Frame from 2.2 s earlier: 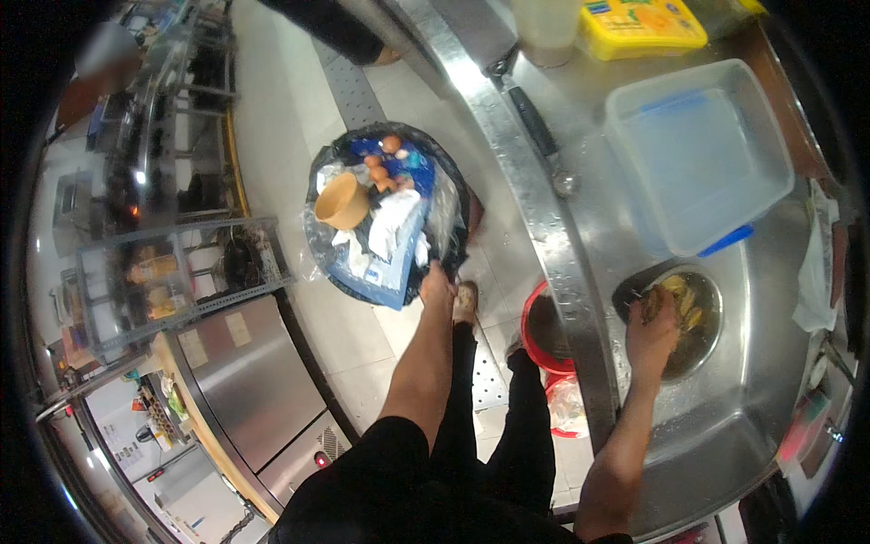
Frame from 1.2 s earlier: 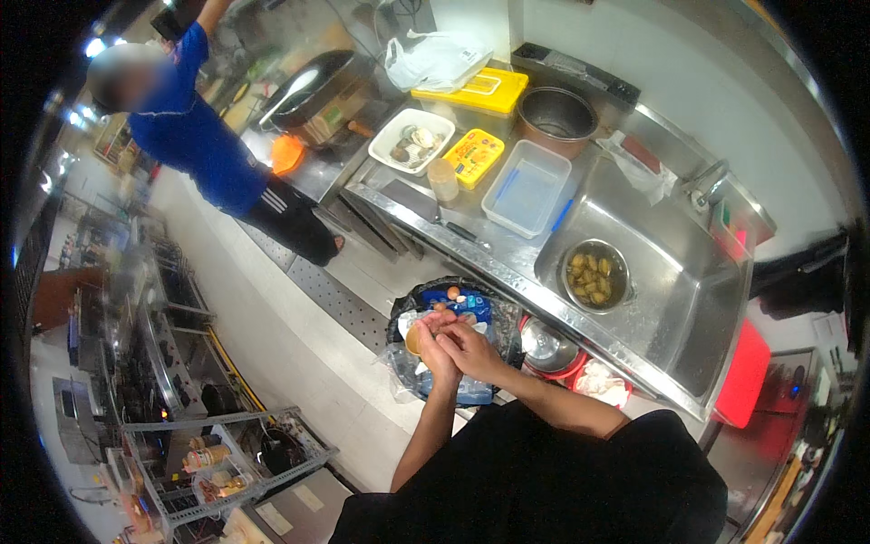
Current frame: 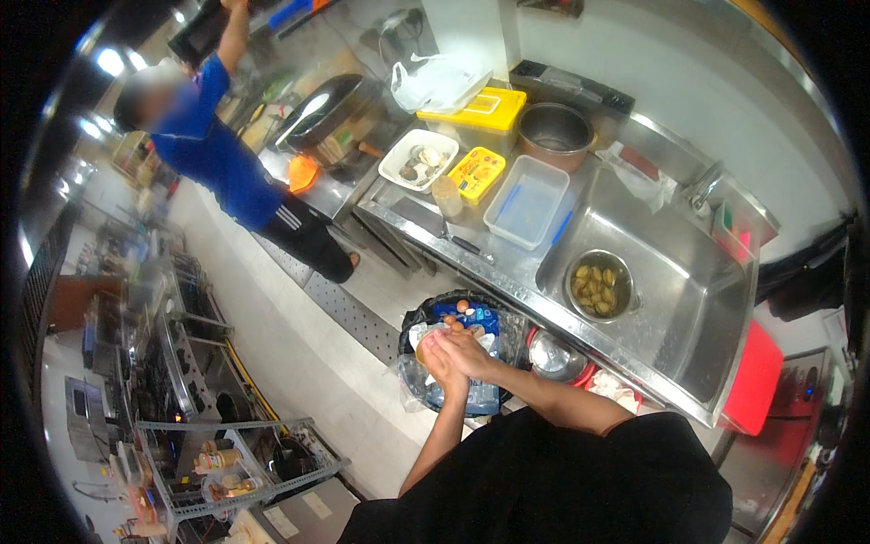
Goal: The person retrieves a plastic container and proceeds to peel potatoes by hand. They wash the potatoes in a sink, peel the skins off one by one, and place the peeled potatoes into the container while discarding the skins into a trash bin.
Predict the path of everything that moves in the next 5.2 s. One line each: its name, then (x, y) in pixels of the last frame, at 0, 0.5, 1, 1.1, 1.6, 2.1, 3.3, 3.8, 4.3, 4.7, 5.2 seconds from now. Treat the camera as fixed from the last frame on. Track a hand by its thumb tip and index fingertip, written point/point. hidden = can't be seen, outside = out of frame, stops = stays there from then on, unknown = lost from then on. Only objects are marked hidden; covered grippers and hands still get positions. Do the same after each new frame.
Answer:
small yellow-brown potato-like piece: hidden hidden hidden hidden hidden hidden hidden (458, 340) (480, 334) (473, 336) (446, 345)
left hand: (435, 338)/(443, 334) (434, 331)/(443, 327) (438, 332)/(446, 327) (438, 331)/(446, 327) (449, 326)/(453, 327) (458, 333)/(463, 327) (460, 329)/(466, 328) (443, 328)/(452, 333) (463, 342)/(469, 344) (457, 333)/(472, 328) (442, 336)/(456, 340)
right hand: (438, 334)/(433, 339) (434, 325)/(431, 339) (440, 323)/(434, 341) (440, 323)/(435, 341) (446, 317)/(441, 337) (456, 321)/(448, 337) (462, 321)/(452, 332) (461, 338)/(456, 338) (478, 340)/(478, 326) (472, 335)/(473, 322) (470, 331)/(471, 330)

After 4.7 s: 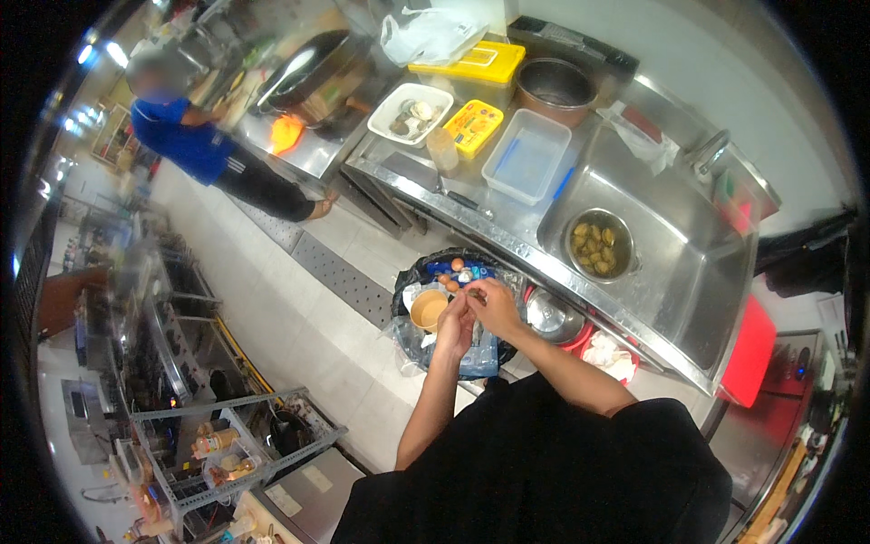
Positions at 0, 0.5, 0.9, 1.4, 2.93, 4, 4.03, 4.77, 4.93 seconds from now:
small yellow-brown potato-like piece: (474, 296) (446, 306) (431, 309) (459, 303) (520, 165) stops
left hand: (455, 294)/(470, 288) (439, 297)/(453, 301) (418, 299)/(434, 302) (450, 291)/(460, 298) (518, 162)/(497, 166) (602, 242)/(607, 248) (601, 242)/(610, 247) (565, 251)/(561, 245) (502, 310)/(494, 301)
right hand: (471, 295)/(473, 282) (468, 291)/(469, 290) (462, 301)/(455, 285) (466, 305)/(469, 300) (599, 275)/(597, 275) (606, 257)/(607, 251) (605, 257)/(607, 250) (587, 248)/(587, 242) (597, 253)/(602, 249)

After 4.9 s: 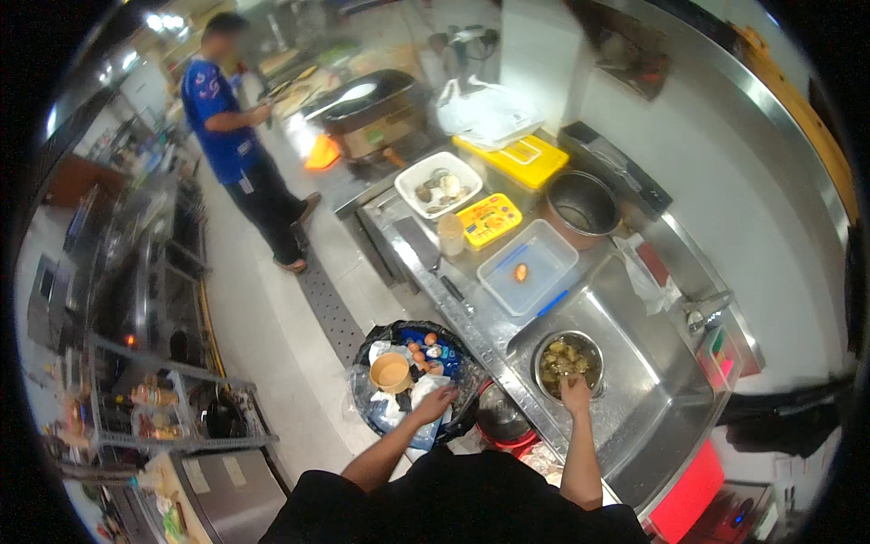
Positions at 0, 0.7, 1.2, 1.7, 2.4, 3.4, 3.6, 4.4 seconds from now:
small yellow-brown potato-like piece: hidden (459, 360) (471, 361) (659, 369) (414, 384) hidden hidden hidden
left hand: (455, 397)/(452, 386) (365, 462)/(354, 458) (442, 358)/(450, 355) (516, 344)/(509, 333) (342, 480)/(341, 476) (247, 250)/(249, 243) (280, 152)/(281, 149) (458, 55)/(461, 52)
right hand: (565, 379)/(572, 376) (446, 357)/(436, 359) (459, 366)/(471, 351) (668, 348)/(661, 349) (409, 389)/(403, 374) (363, 300)/(368, 302) (383, 285)/(385, 288) (296, 325)/(295, 334)

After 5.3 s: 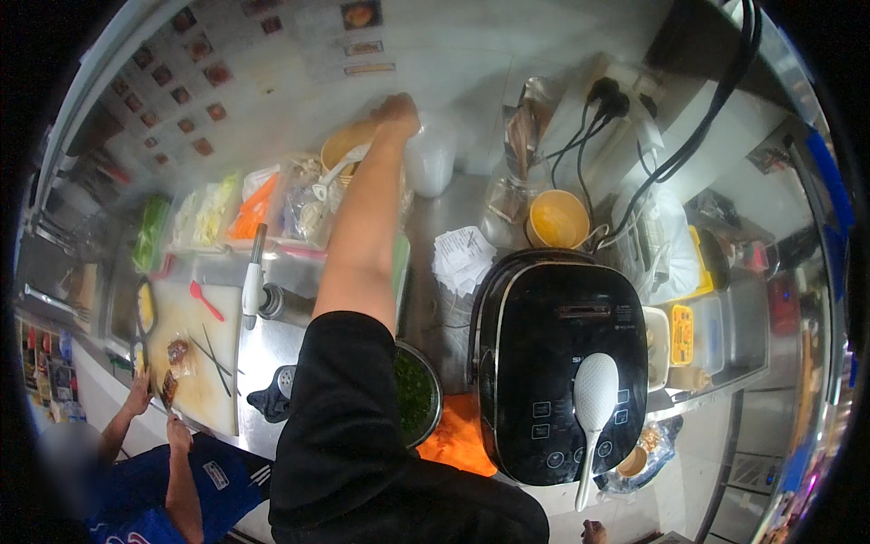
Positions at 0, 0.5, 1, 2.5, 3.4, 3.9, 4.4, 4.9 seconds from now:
small yellow-brown potato-like piece: hidden hidden hidden hidden (703, 460) (704, 473) (704, 487) (702, 457)
small clear plastic cup: (430, 147) (425, 154) hidden (699, 395) stops
left hand: (408, 115)/(401, 105) (398, 113)/(393, 104) (366, 103)/(362, 96) (684, 493)/(682, 485) (698, 469)/(696, 459) (700, 479)/(695, 471) (696, 505)/(693, 497) (682, 481)/(683, 473)
right hand: (584, 532)/(585, 524) (579, 536)/(580, 532) (595, 504)/(598, 506) (695, 487)/(691, 487) (707, 465)/(690, 471) (707, 472)/(691, 480) (706, 496)/(699, 497) (702, 463)/(697, 461)

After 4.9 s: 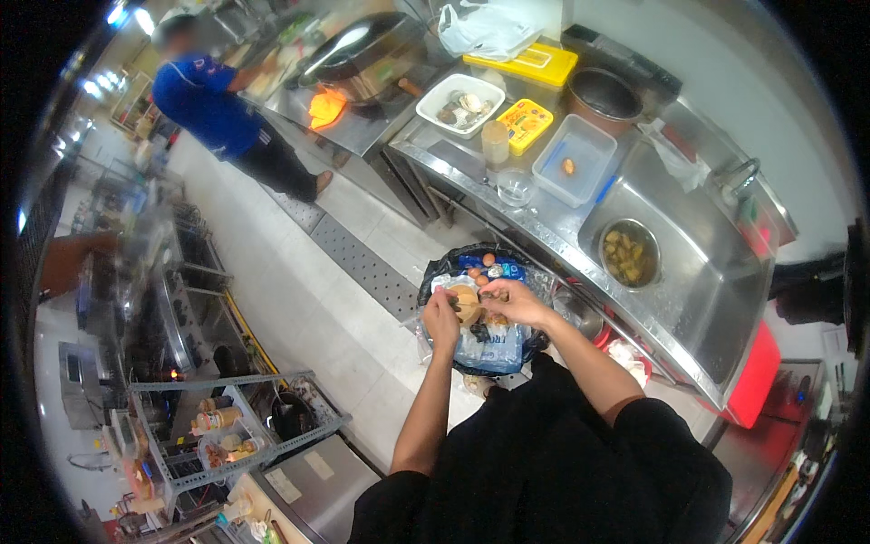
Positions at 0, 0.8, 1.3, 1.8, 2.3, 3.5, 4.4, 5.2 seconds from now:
small yellow-brown potato-like piece: (489, 295) (484, 297) (471, 304) (449, 316) (463, 302) (505, 283) (584, 178) (584, 178)
left hand: (438, 288)/(457, 299) (481, 294)/(482, 285) (463, 300)/(473, 297) (440, 307)/(449, 306) (455, 290)/(464, 288) (468, 287)/(474, 287) (520, 341)/(516, 342) (526, 268)/(526, 264)
right hand: (484, 304)/(480, 294) (491, 292)/(487, 285) (484, 288)/(483, 286) (505, 256)/(507, 249) (499, 231)/(487, 213) (504, 285)/(503, 269) (596, 279)/(599, 284) (537, 271)/(525, 277)

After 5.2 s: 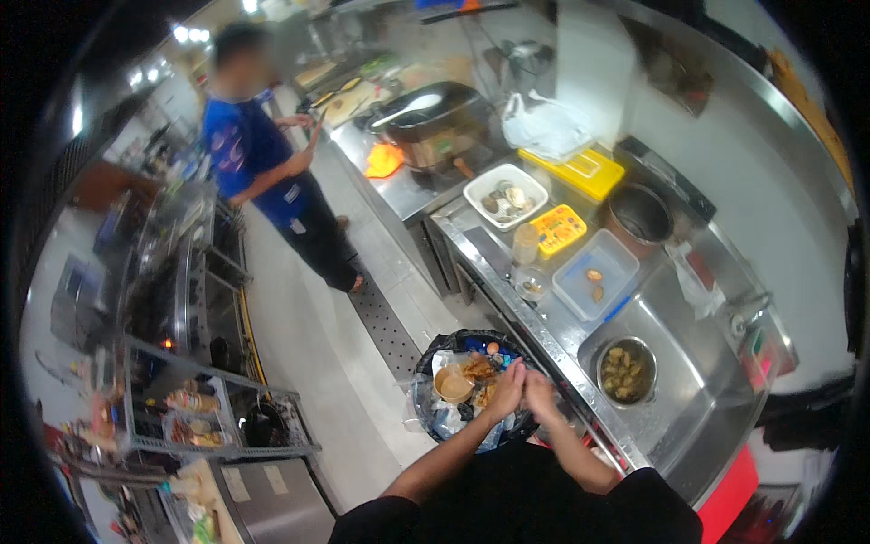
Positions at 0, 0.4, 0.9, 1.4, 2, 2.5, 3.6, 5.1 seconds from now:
small yellow-brown potato-like piece: hidden hidden hidden hidden hidden (496, 372) (478, 381) (464, 367)
left hand: (520, 367)/(522, 363) (465, 352)/(474, 348) (456, 349)/(464, 345) (461, 349)/(470, 346) (474, 345)/(488, 345) (477, 355)/(494, 365) (477, 371)/(482, 370) (453, 357)/(440, 357)
right hand: (531, 372)/(519, 374) (475, 362)/(472, 364) (463, 352)/(457, 358) (475, 355)/(465, 358) (481, 355)/(473, 355) (481, 370)/(492, 361) (486, 382)/(488, 373) (486, 379)/(487, 370)

